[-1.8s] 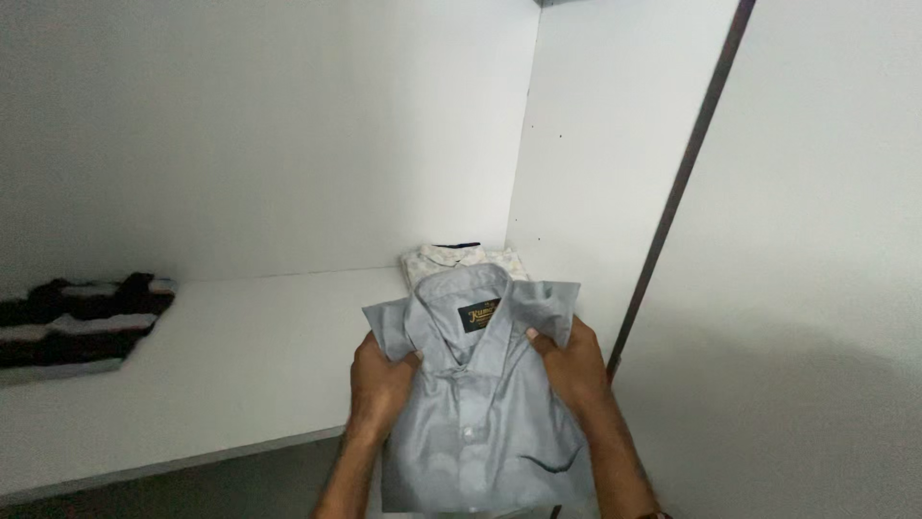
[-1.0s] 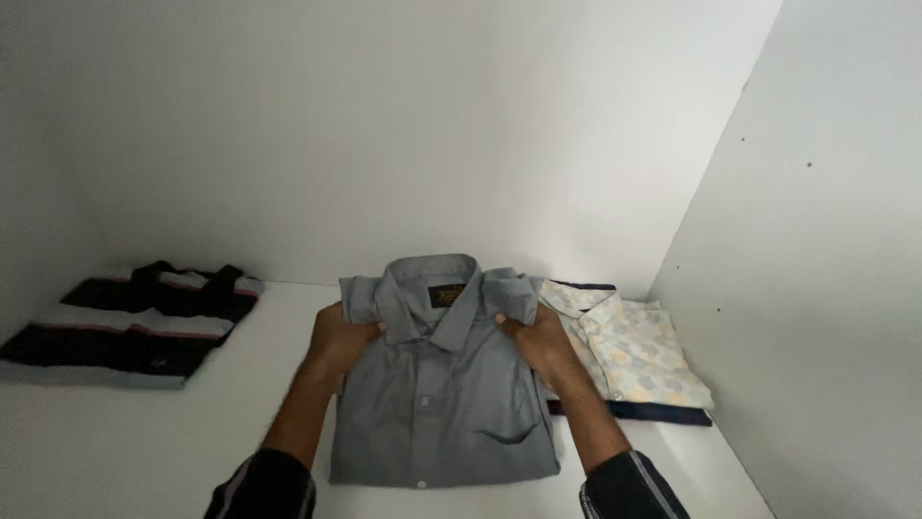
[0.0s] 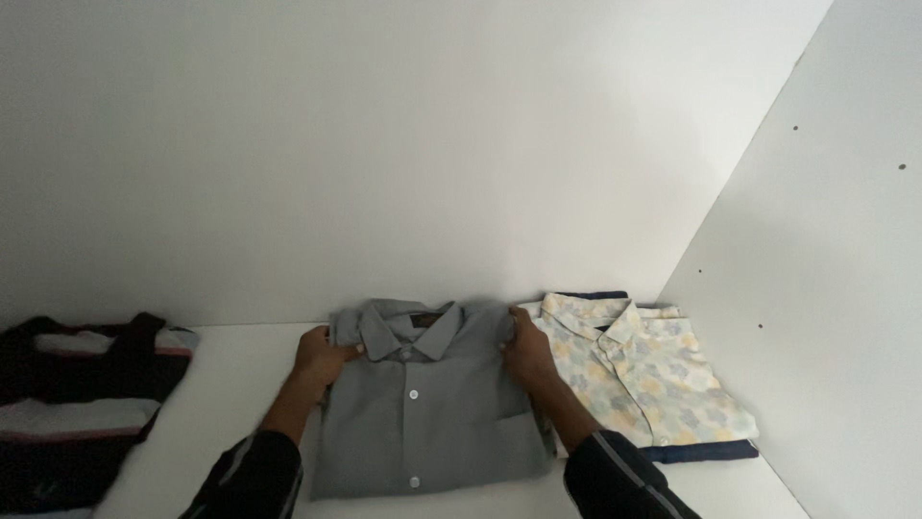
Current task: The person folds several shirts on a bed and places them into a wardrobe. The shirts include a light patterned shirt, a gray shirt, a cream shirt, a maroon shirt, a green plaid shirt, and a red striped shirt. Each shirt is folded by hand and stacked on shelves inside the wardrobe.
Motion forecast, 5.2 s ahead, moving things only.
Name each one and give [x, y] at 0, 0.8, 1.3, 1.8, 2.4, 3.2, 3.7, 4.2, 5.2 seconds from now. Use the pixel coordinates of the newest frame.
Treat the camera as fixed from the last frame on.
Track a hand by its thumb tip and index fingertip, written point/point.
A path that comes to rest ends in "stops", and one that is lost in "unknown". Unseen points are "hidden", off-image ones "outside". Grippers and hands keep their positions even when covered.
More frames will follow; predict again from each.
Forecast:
gray collared shirt: [428, 402] [431, 425] [431, 425] [431, 425] [431, 425] [431, 425] [431, 425] hidden hidden
left hand: [368, 347]/[354, 337] [429, 390]/[394, 339] [460, 386]/[439, 356] [543, 458]/[508, 415] outside unknown
right hand: [505, 345]/[514, 312] [430, 376]/[454, 332] [470, 384]/[492, 336] [571, 492]/[578, 410] outside unknown

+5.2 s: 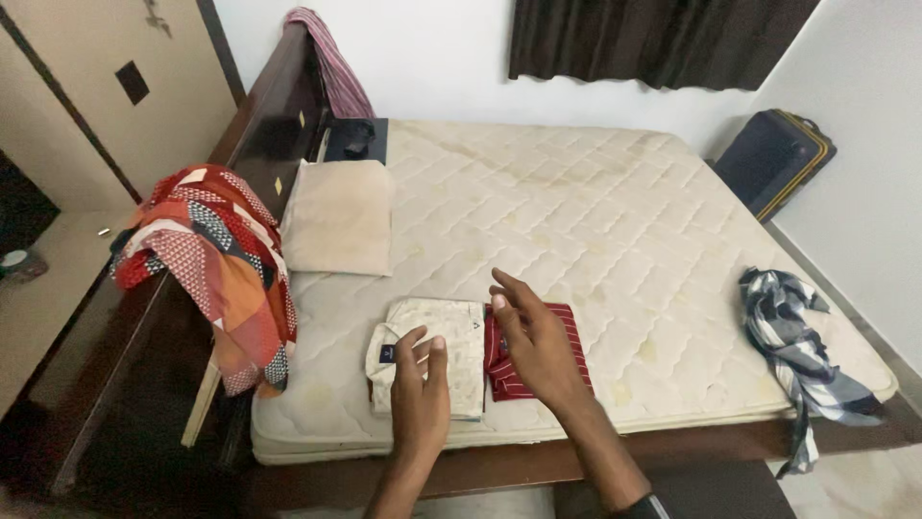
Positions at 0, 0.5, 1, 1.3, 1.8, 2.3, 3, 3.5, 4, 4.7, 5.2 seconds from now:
cream printed shirt with navy label: [431, 353] [431, 353] [431, 353] [431, 353] [428, 339] [425, 331] [412, 308] [412, 270] [398, 281] [383, 341] outside
left hand: [439, 342]/[424, 329] [443, 336]/[416, 339] [409, 351]/[409, 373] [422, 372]/[416, 400] [436, 366]/[415, 404] [425, 377]/[430, 392] [415, 337]/[380, 327] [379, 323]/[355, 291] [356, 334]/[321, 330] [309, 381]/[287, 375] outside
right hand: [499, 300]/[497, 270] [473, 300]/[471, 288] [478, 327]/[477, 319] [462, 349]/[472, 331] [456, 337]/[463, 346] [451, 318]/[448, 326] [465, 288]/[432, 308] [429, 229]/[393, 238] [415, 203]/[385, 234] [390, 262]/[369, 246] [327, 424]/[300, 392]

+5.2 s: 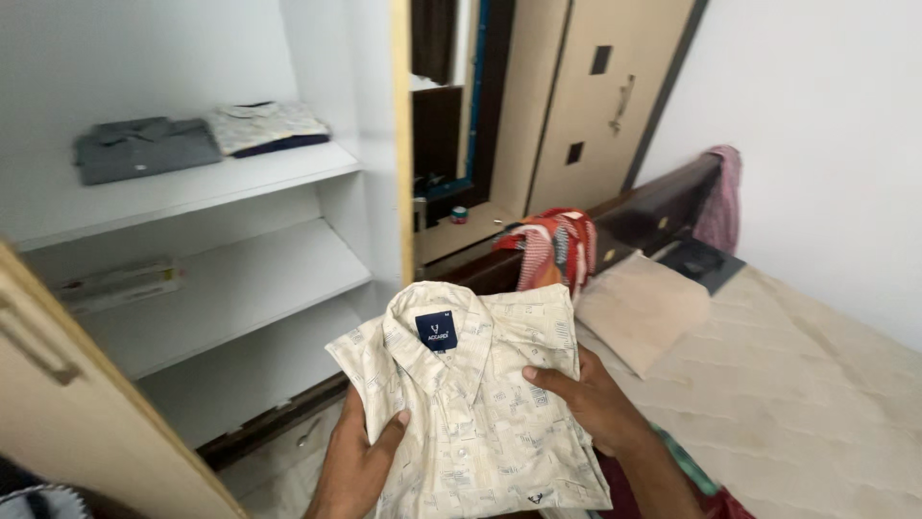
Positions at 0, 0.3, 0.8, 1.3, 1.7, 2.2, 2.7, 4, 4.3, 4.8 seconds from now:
cream printed shirt with navy label: [473, 415] [376, 406] [289, 336] [258, 227] [196, 175] [145, 119] [114, 99] [136, 152] [119, 136] [119, 136]
left hand: [402, 412]/[375, 362] [307, 409]/[275, 363] [222, 343]/[191, 313] [200, 232]/[181, 213] [139, 172]/[122, 151] [95, 117]/[69, 101] [63, 95]/[36, 85] [88, 146]/[64, 144] [126, 132]/[105, 109] [137, 141]/[113, 131]
right hand: [526, 371]/[524, 352] [429, 352]/[436, 326] [336, 281]/[343, 266] [297, 185]/[302, 171] [240, 133]/[258, 123] [192, 93]/[208, 87] [149, 57]/[165, 66] [188, 130]/[207, 120] [135, 120]/[143, 101] [138, 140]/[149, 128]

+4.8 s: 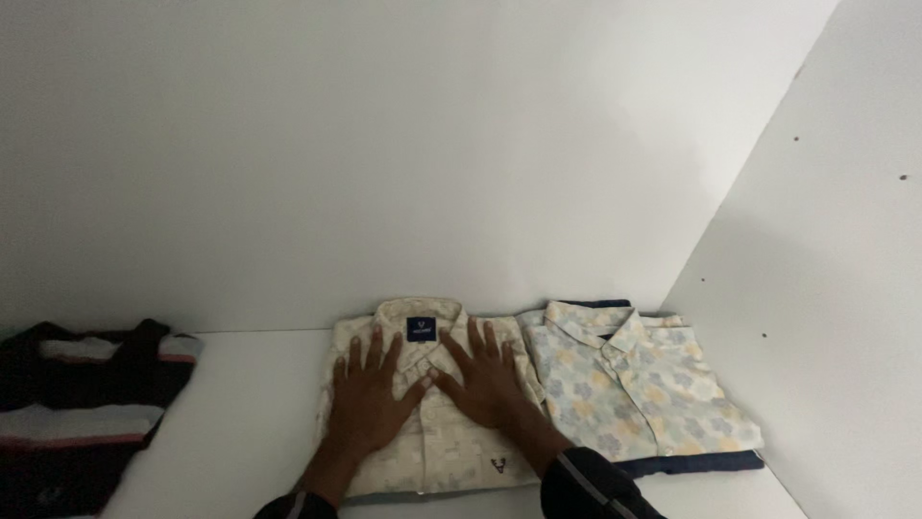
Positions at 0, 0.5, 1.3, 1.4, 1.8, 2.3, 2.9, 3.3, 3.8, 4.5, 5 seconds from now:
left hand: [430, 378]/[393, 332] [412, 396]/[373, 346] [403, 397]/[377, 368] [408, 399]/[392, 369] [515, 444]/[513, 423] outside unknown
right hand: [432, 374]/[445, 330] [435, 380]/[471, 332] [440, 401]/[471, 352] [445, 400]/[474, 352] [539, 460]/[557, 395] outside unknown

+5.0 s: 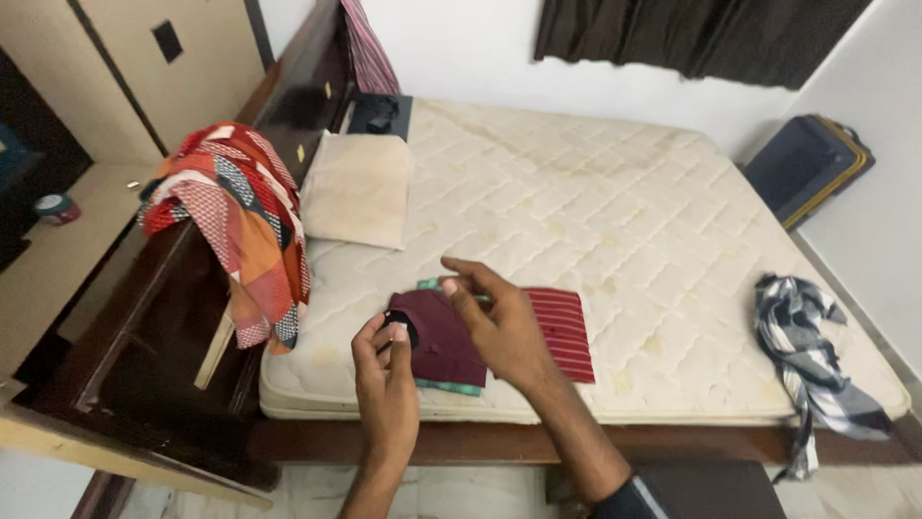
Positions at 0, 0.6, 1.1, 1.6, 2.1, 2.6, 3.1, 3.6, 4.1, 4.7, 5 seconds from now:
maroon shirt: [439, 339] [439, 339] [439, 339] [439, 339] [428, 343] [429, 338] [436, 336] [427, 311] [388, 302] [275, 441] outside
left hand: [399, 331]/[383, 315] [433, 322]/[407, 321] [437, 342]/[412, 366] [423, 356]/[413, 384] [433, 370]/[422, 406] [430, 358]/[424, 378] [424, 361]/[417, 363] [422, 338]/[397, 324] [362, 311]/[327, 327] [227, 485]/[176, 493] outside
right hand: [448, 283]/[444, 256] [478, 258]/[475, 249] [463, 277]/[458, 274] [450, 298]/[443, 289] [447, 314]/[450, 291] [445, 308]/[446, 291] [447, 309]/[442, 302] [424, 287]/[418, 274] [395, 274]/[382, 255] [289, 395]/[260, 362] [160, 514]/[130, 469]

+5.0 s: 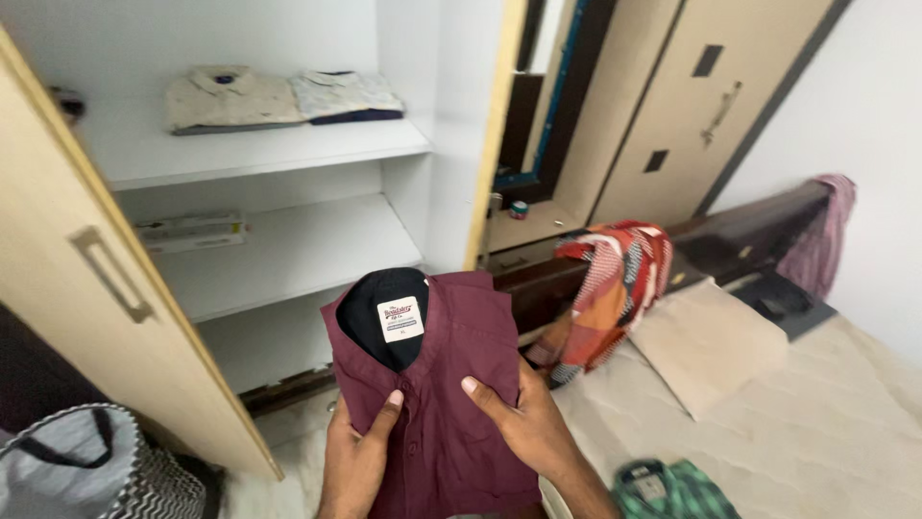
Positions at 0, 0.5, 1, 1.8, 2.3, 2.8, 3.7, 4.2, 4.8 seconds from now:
maroon shirt: [435, 401] [314, 340] [312, 279] [303, 222] [340, 215] [352, 216] [350, 200] stops
left hand: [397, 397]/[385, 378] [297, 345]/[291, 330] [288, 302]/[278, 299] [291, 254]/[295, 258] [335, 240]/[336, 245] [349, 231]/[348, 234] [378, 248]/[370, 235] [378, 237]/[368, 224] [383, 233]/[367, 218]
right hand: [471, 384]/[476, 353] [369, 313]/[379, 298] [357, 264]/[363, 258] [351, 224]/[357, 223] [379, 216]/[386, 217] [389, 213]/[399, 217] [377, 241]/[393, 228] [378, 232]/[394, 217] [381, 226]/[395, 214]

